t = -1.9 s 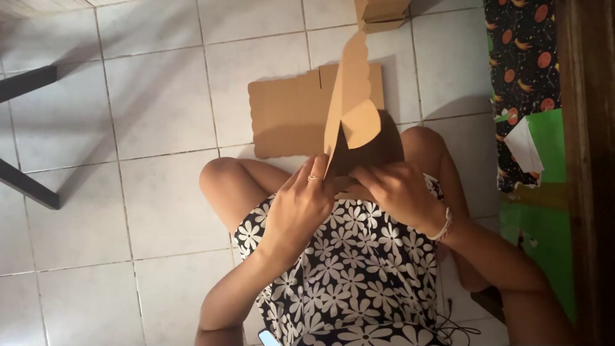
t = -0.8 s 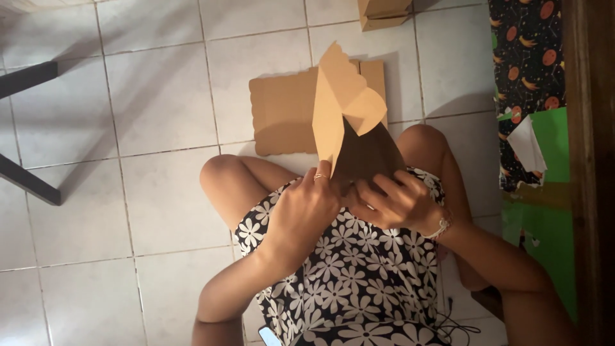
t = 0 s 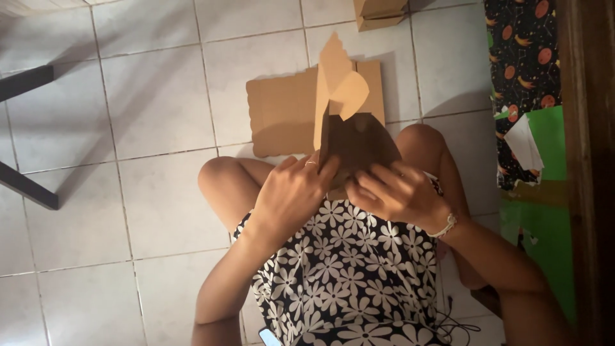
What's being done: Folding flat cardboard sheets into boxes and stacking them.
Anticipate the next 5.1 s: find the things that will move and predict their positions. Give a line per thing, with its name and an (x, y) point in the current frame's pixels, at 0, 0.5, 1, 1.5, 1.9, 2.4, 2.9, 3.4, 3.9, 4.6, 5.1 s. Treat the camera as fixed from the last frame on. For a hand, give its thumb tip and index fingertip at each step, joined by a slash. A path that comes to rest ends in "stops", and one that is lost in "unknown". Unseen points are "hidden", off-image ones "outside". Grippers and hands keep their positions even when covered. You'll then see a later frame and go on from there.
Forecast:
partly folded brown cardboard box: (348, 133) (367, 133) (360, 131) (348, 152) (348, 149) (351, 141) (354, 129) (389, 128) (375, 124) (343, 112) (327, 144)
left hand: (324, 172)/(337, 158) (333, 171)/(339, 163) (326, 169)/(342, 158) (340, 190)/(331, 179) (332, 187)/(334, 173) (330, 177)/(339, 163) (349, 182)/(323, 132) (342, 169)/(335, 141) (310, 163)/(323, 137) (310, 148)/(290, 128) (301, 148)/(293, 129)
right hand: (355, 183)/(346, 186) (359, 179)/(353, 183) (357, 174)/(357, 180) (347, 187)/(349, 180) (350, 187)/(351, 181) (350, 178)/(347, 173) (358, 173)/(354, 167) (346, 164)/(365, 169) (326, 166)/(331, 164) (324, 170)/(321, 173) (358, 137)/(357, 110)

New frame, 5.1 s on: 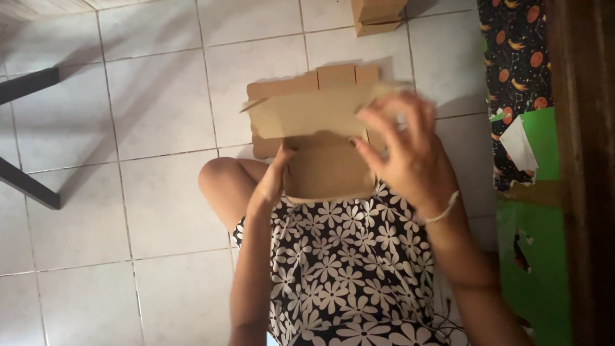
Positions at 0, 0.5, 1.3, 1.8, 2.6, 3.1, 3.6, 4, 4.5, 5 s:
partly folded brown cardboard box: (327, 142) (344, 155) (327, 132) (354, 138) (362, 165) (362, 174) (361, 205) (355, 194) (351, 175) (344, 176)
left hand: (302, 146)/(294, 129) (298, 141)/(282, 126) (317, 176)/(288, 162) (359, 223)/(364, 203) (342, 144)/(358, 132) (348, 153)/(366, 135) (368, 181)/(376, 169) (365, 183)/(373, 178) (350, 136)/(349, 135) (351, 140)/(349, 145)
right hand: (357, 135)/(356, 108) (374, 134)/(381, 127) (377, 155)/(381, 146) (388, 123)/(398, 119) (408, 137)/(395, 126) (415, 146)/(409, 151) (411, 177)/(405, 175) (414, 181)/(395, 173) (382, 138)/(372, 140) (372, 140)/(375, 149)

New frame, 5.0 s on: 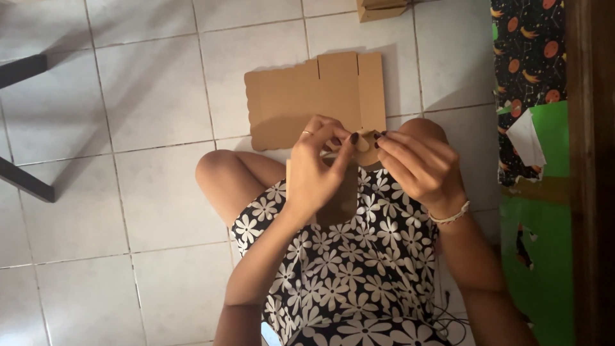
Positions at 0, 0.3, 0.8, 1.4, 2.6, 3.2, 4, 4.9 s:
partly folded brown cardboard box: (346, 178) (356, 181) (353, 183) (346, 185) (362, 184) (350, 173) (347, 174) (341, 174)
left hand: (354, 139)/(352, 145) (359, 145)/(354, 148) (359, 148)/(352, 152) (359, 144)/(361, 145) (366, 176)/(365, 153) (348, 126)/(349, 124) (346, 125)/(341, 130) (341, 126)/(338, 127)
right hand: (376, 140)/(379, 148) (375, 139)/(378, 148) (381, 139)/(382, 154) (382, 135)/(377, 146) (393, 152)/(386, 152) (383, 128)/(380, 135) (372, 132)/(371, 139) (366, 132)/(365, 137)

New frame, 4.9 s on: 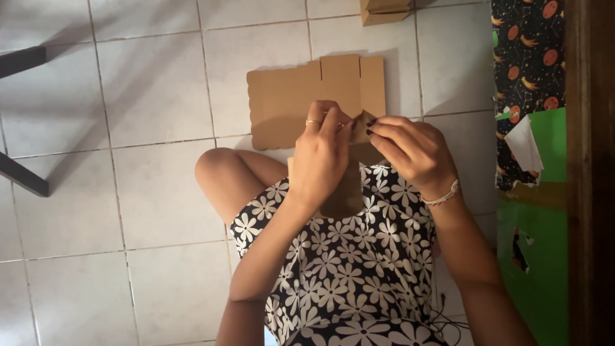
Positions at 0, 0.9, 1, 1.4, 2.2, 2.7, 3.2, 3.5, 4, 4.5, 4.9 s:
partly folded brown cardboard box: (346, 173) (337, 179) (337, 179) (341, 168) (374, 127) (400, 139) (406, 144) (401, 139) (414, 154) (415, 148) (417, 150)
left hand: (347, 126)/(344, 126) (350, 126)/(348, 128) (348, 129)/(346, 130) (372, 152)/(367, 153) (357, 164)/(354, 170) (367, 164)/(367, 165) (377, 162)/(371, 168) (389, 163)/(373, 166) (380, 169)/(369, 180) (373, 179)/(369, 194) (366, 179)/(363, 196)
right hand: (372, 132)/(371, 137) (365, 138)/(362, 140) (365, 138)/(360, 140) (399, 155)/(396, 162) (398, 160)/(408, 157) (389, 156)/(396, 155) (388, 157)/(402, 155) (388, 165)/(401, 159) (412, 192)/(414, 189) (414, 198)/(415, 201) (411, 200)/(413, 199)

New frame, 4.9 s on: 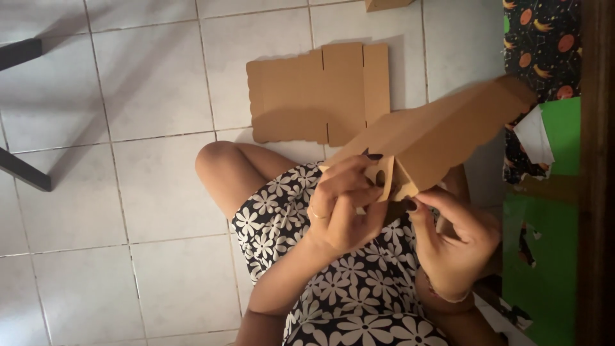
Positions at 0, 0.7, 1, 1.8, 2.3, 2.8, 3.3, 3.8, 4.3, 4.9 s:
partly folded brown cardboard box: (423, 146) (382, 91) (395, 100) (397, 84) (399, 84) (394, 119) (375, 114) (374, 115) (390, 114) (387, 115)
left hand: (369, 178)/(366, 195) (361, 113)/(355, 113) (365, 121)/(360, 112) (331, 120)/(328, 95) (331, 104)/(335, 85) (358, 133)/(353, 125) (363, 155)/(359, 143) (369, 163)/(371, 153) (376, 165)/(374, 161) (379, 177)/(378, 166)
right hand: (416, 198)/(418, 197) (386, 114)/(380, 101) (382, 104)/(383, 101) (358, 149)/(349, 122) (366, 147)/(371, 147) (397, 143)/(389, 146) (386, 155)/(381, 160) (394, 160)/(394, 159) (398, 169)/(400, 171) (395, 183)/(401, 181)

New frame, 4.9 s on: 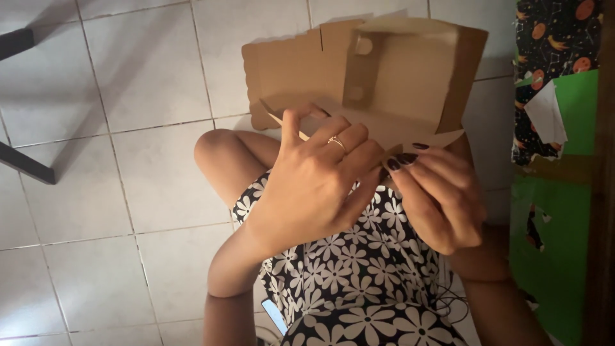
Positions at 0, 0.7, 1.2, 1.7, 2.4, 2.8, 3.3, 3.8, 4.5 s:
partly folded brown cardboard box: (382, 98) (380, 81) (370, 86) (383, 99) (410, 105) (399, 112) (399, 129) (388, 136) (372, 96)
left hand: (374, 165)/(373, 154) (346, 147)/(372, 134) (338, 149)/(368, 138) (366, 161)/(368, 155) (338, 168)/(358, 179) (351, 178)/(363, 193) (377, 207)/(374, 191) (324, 204)/(355, 206) (370, 171)/(344, 178)
right hand: (393, 171)/(398, 169) (384, 159)/(387, 160) (378, 162)/(371, 149) (382, 170)/(389, 165) (388, 195)/(402, 173) (392, 223)/(399, 176) (393, 181)/(395, 191) (391, 196)/(394, 190) (382, 167)/(399, 148)

